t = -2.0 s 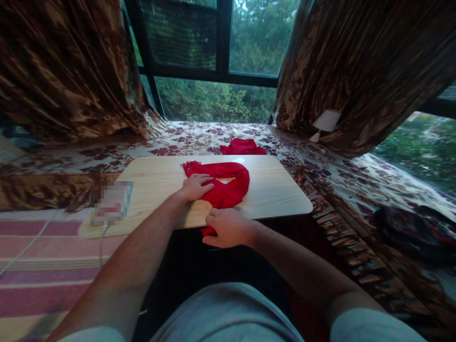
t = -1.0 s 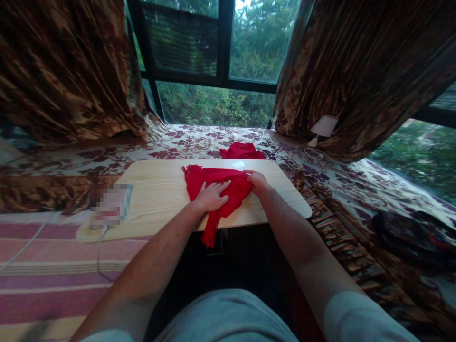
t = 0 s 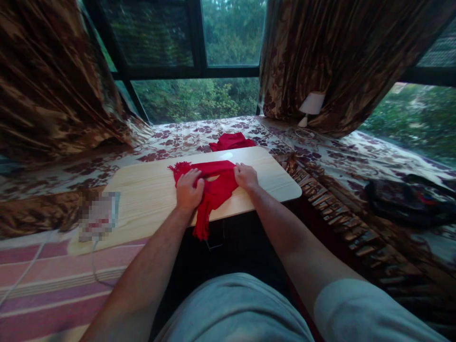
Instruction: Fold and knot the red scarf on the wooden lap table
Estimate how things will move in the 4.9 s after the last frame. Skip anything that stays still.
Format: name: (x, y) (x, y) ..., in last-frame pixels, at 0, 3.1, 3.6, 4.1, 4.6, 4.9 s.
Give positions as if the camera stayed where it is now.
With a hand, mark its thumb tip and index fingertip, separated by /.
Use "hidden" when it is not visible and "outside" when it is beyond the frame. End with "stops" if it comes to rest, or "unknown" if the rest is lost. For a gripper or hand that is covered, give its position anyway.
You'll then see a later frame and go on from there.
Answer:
red fringed scarf: (217, 186) (210, 187) (210, 187) (211, 186) (206, 187) (204, 189)
left hand: (200, 179)/(202, 171) (166, 175)/(174, 176) unknown
right hand: (236, 167)/(235, 165) (247, 161)/(241, 165) (247, 161)/(241, 165) (245, 162)/(240, 166) (205, 168)/(203, 168) (194, 175)/(196, 177)

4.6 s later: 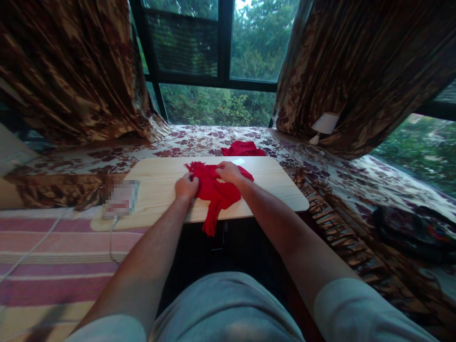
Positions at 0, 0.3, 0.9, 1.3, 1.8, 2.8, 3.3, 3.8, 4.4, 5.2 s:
red fringed scarf: (217, 188) (214, 190) (213, 190) (213, 190) (214, 191) (214, 191) (224, 187) (222, 177) (220, 206) (219, 199)
left hand: (196, 178)/(195, 174) (194, 180)/(195, 175) (191, 179)/(194, 174) (188, 181)/(192, 173) (190, 180)/(193, 173) (191, 173)/(192, 172) (203, 179)/(205, 174) (212, 190)/(213, 181) (212, 188)/(211, 177) (212, 192)/(216, 177)
right hand: (219, 170)/(217, 170) (208, 175)/(209, 177) (206, 175)/(207, 171) (204, 173)/(207, 173) (199, 179)/(205, 171) (192, 175)/(193, 175) (226, 156)/(222, 158) (215, 194)/(205, 189) (210, 207)/(210, 206) (220, 183)/(222, 186)

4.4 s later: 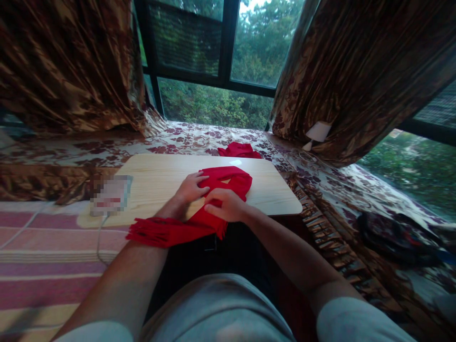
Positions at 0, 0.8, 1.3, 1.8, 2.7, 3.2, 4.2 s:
red fringed scarf: (216, 206) (215, 199) (213, 198) (210, 196) (213, 189) (212, 191) (218, 177)
left hand: (208, 188)/(208, 177) (208, 191)/(213, 177) (206, 186)/(212, 176) (208, 186)/(212, 177) (203, 180)/(198, 190) (211, 188)/(209, 190) (172, 169)/(177, 166)
right hand: (207, 206)/(207, 206) (218, 183)/(219, 186) (223, 196)/(215, 197) (219, 195)/(214, 197) (218, 187)/(218, 187) (217, 187)/(218, 187) (262, 164)/(267, 174)

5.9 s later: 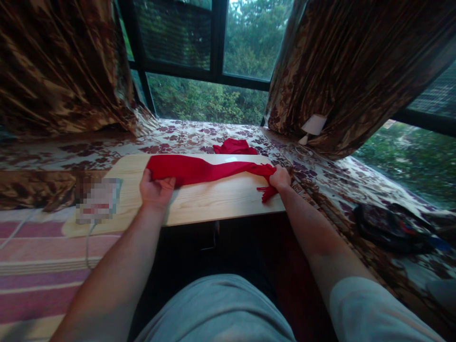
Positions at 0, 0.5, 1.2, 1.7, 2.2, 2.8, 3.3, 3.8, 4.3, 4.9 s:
red fringed scarf: (213, 171) (215, 174) (214, 174) (213, 174) (214, 175) (228, 179) (225, 180) (215, 178) (219, 177) (222, 177)
left hand: (151, 167)/(161, 164) (148, 172)/(154, 171) (150, 172)/(155, 172) (155, 175)/(156, 169) (155, 175)/(156, 168) (172, 172)/(179, 170) (173, 173)/(178, 171) (163, 171)/(164, 164) (158, 172)/(162, 165) (158, 171)/(163, 164)
right hand: (272, 174)/(273, 169) (265, 176)/(265, 164) (231, 183)/(225, 177) (236, 176)/(241, 175) (264, 181)/(263, 171) (288, 180)/(291, 175) (280, 178)/(275, 171) (262, 184)/(257, 174) (279, 179)/(275, 179) (291, 181)/(288, 178)

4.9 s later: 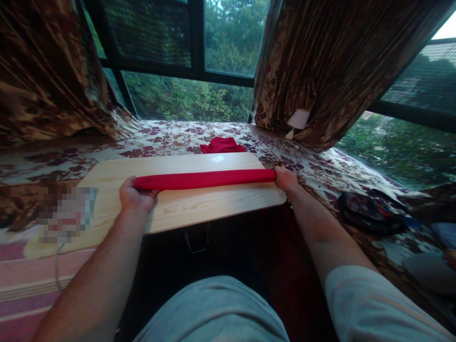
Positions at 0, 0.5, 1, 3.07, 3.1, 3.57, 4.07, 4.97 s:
left hand: (137, 176)/(142, 169) (139, 177)/(143, 170) (145, 177)/(144, 172) (151, 174)/(150, 178) (151, 174)/(150, 178) (153, 175)/(151, 179) (162, 177)/(161, 180) (163, 184)/(156, 189)
right hand: (277, 176)/(275, 173) (282, 173)/(281, 170) (270, 181)/(270, 176) (237, 173)/(237, 172) (238, 173)/(238, 172) (252, 162)/(253, 159) (272, 166)/(271, 161) (265, 174)/(265, 172)

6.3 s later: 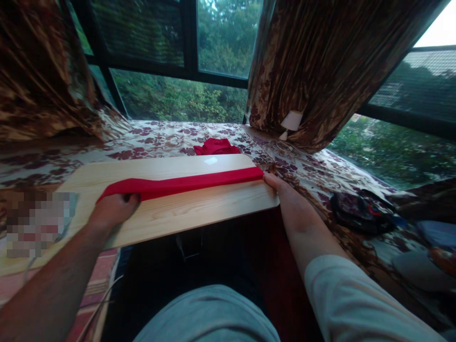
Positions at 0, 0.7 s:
right hand: (262, 177)/(258, 177) (228, 176)/(231, 170)

